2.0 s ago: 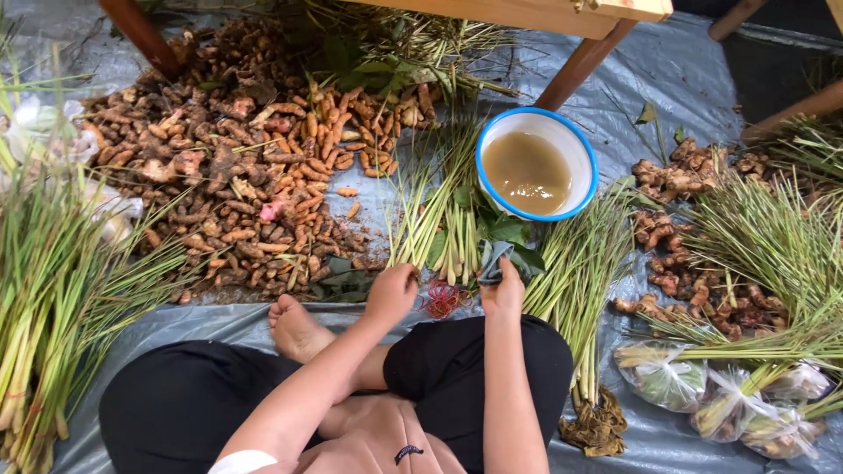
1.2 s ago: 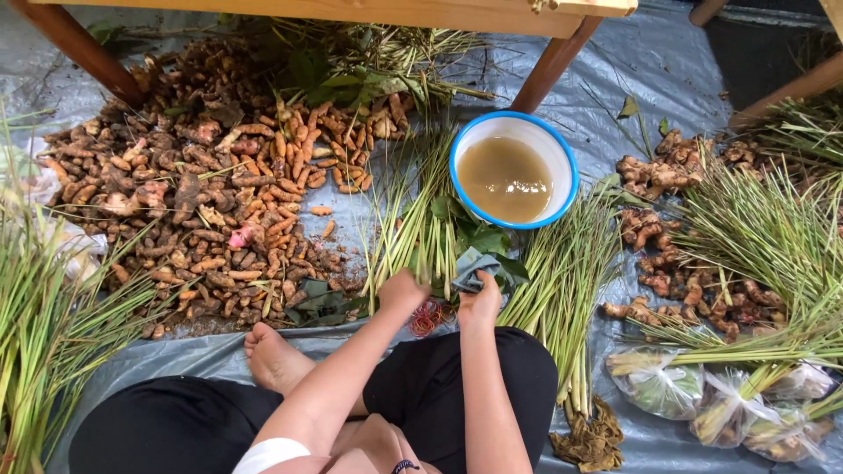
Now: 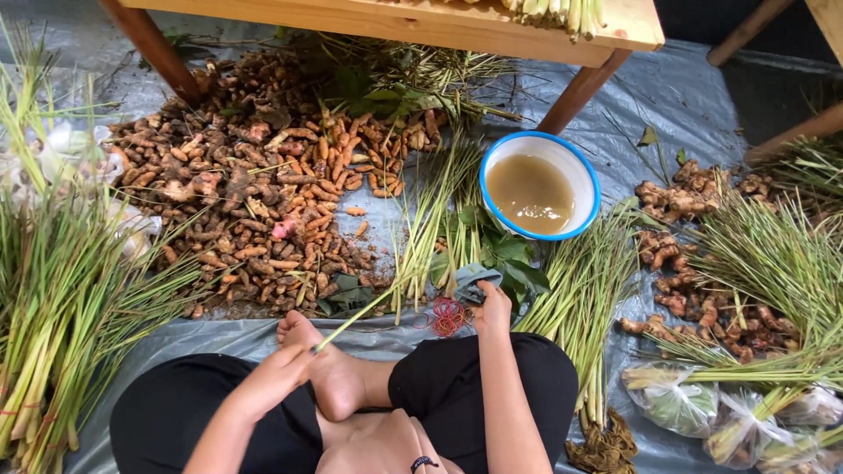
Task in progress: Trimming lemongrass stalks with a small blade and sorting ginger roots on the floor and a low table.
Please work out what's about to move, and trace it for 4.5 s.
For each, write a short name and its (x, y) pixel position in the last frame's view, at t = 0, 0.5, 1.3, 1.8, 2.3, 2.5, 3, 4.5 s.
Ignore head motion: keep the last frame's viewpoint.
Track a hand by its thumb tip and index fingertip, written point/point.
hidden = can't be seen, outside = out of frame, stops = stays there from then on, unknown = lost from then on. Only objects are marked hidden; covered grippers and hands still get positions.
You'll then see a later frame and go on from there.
gray-blue cloth: (474, 282) (449, 282) (420, 282) (436, 263) (423, 265) (442, 249) (497, 232) (392, 290)
single lemongrass stalk: (386, 294) (378, 268) (433, 264) (420, 284) (414, 275) (419, 274) (368, 267) (434, 212)
left hand: (312, 358)/(316, 372) (316, 373)/(322, 362) (372, 352)/(388, 343) (340, 377)/(349, 378) (352, 353)/(364, 350) (340, 360)/(353, 362) (322, 350)/(338, 355) (380, 319)/(385, 332)
right hand: (483, 282)/(482, 281) (456, 284)/(453, 281) (423, 283)/(414, 279) (440, 264)/(429, 259) (426, 269)/(418, 260) (451, 247)/(442, 240) (515, 235)/(506, 229) (399, 278)/(382, 283)

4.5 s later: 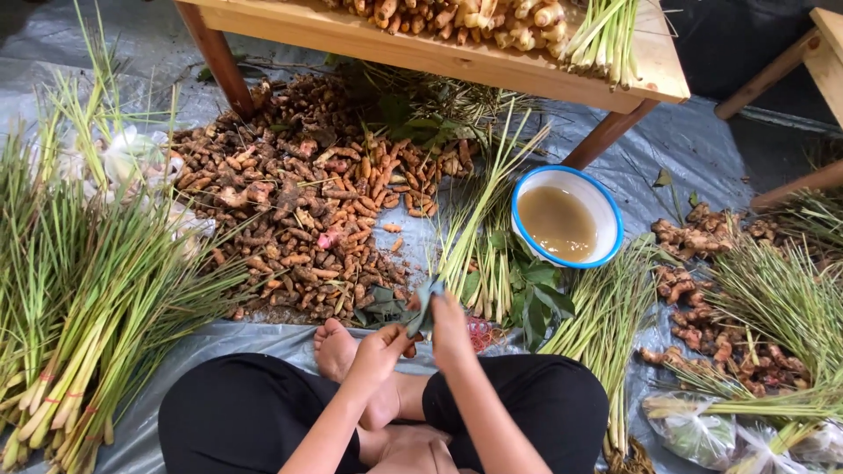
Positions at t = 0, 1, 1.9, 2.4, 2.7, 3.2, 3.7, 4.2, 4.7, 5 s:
gray-blue cloth: (425, 305) (411, 335) (426, 325) (440, 314) (478, 299) (506, 276) (564, 267) (442, 300) (475, 278) (437, 300)
single lemongrass stalk: (468, 234) (375, 205) (402, 207) (479, 269) (469, 307) (448, 321) (388, 324) (436, 277) (473, 278) (459, 250)
left hand: (408, 333)/(413, 346) (409, 281)/(408, 279) (403, 313)/(411, 297) (415, 344)/(417, 343) (383, 368)/(391, 373) (356, 393)/(361, 410) (323, 391)/(328, 406) (392, 363)/(397, 369) (403, 390)/(414, 380) (415, 372)/(414, 357)
right hand: (433, 294)/(416, 298) (423, 343)/(417, 321) (445, 327)/(429, 319) (448, 309)/(439, 304) (495, 286)/(484, 279) (522, 261)/(511, 253) (577, 260)/(572, 254) (466, 296)/(445, 289) (490, 259)/(476, 253) (452, 278)/(435, 280)

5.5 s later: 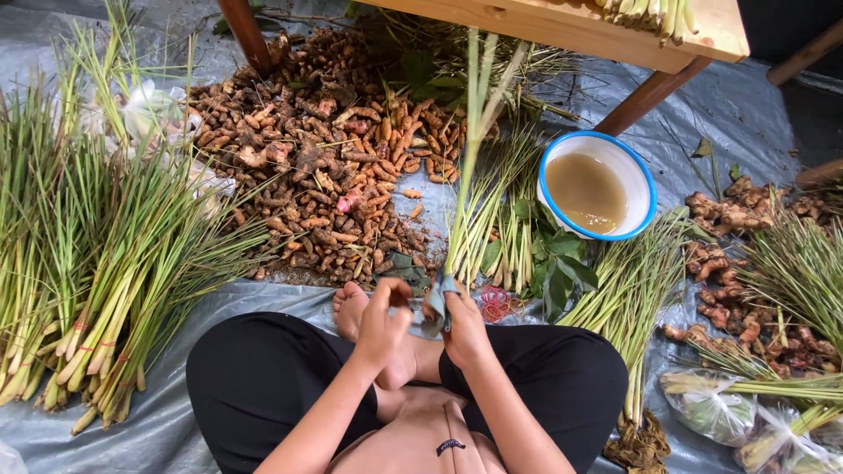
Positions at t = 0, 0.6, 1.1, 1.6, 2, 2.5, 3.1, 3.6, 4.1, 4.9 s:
gray-blue cloth: (440, 303) (413, 325) (431, 318) (451, 294) (473, 286) (539, 254) (508, 274) (500, 255) (468, 261) (412, 317)
single lemongrass stalk: (465, 187) (373, 183) (389, 177) (468, 197) (497, 262) (480, 287) (428, 256) (496, 258) (493, 206) (357, 170)
left hand: (409, 311)/(413, 293) (409, 250)/(407, 257) (412, 254)/(428, 251) (426, 292)/(436, 298) (425, 334)/(424, 344) (374, 356)/(369, 373) (364, 347)/(372, 340) (416, 360)/(424, 352) (420, 348)/(425, 341) (409, 282)/(419, 273)
right hand: (449, 289)/(436, 276) (422, 317)/(416, 300) (441, 308)/(433, 293) (467, 293)/(457, 286) (493, 276)/(478, 272) (559, 248)/(546, 238) (532, 270)/(520, 263) (516, 243)/(503, 238) (477, 251)/(461, 253) (422, 313)/(412, 298)

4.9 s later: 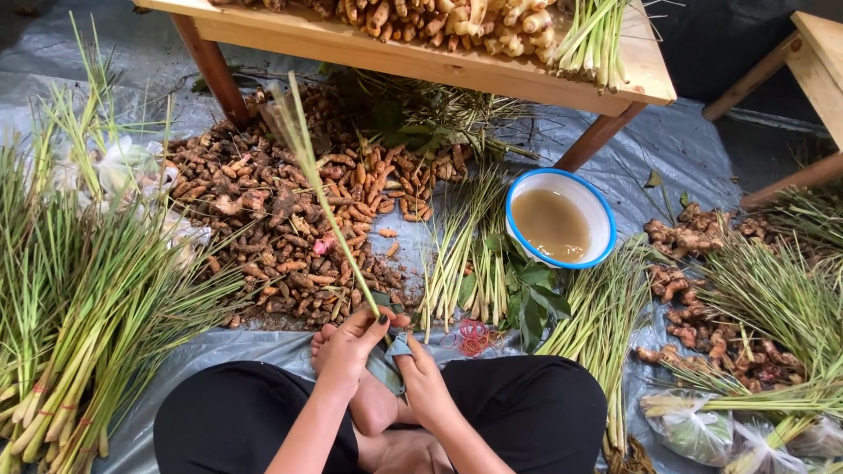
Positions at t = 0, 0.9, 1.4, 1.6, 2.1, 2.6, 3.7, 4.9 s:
gray-blue cloth: (390, 358) (438, 333) (457, 310) (474, 295) (524, 274) (448, 309) (452, 289) (389, 372)
single lemongrass stalk: (329, 217) (408, 230) (474, 292) (464, 309) (451, 329) (420, 301) (468, 268) (317, 233)
left hand: (384, 323)/(394, 313) (405, 341)/(412, 323) (403, 381)/(399, 377) (389, 391)/(389, 385) (346, 417)/(346, 413) (375, 385)/(375, 376) (403, 391)/(407, 402) (372, 321)/(382, 315)
right hand: (399, 353)/(389, 339) (455, 331)/(443, 326) (468, 300)/(455, 296) (486, 288)/(474, 278) (542, 265)/(530, 253) (468, 311)/(458, 300) (464, 276)/(448, 278) (400, 365)/(393, 358)

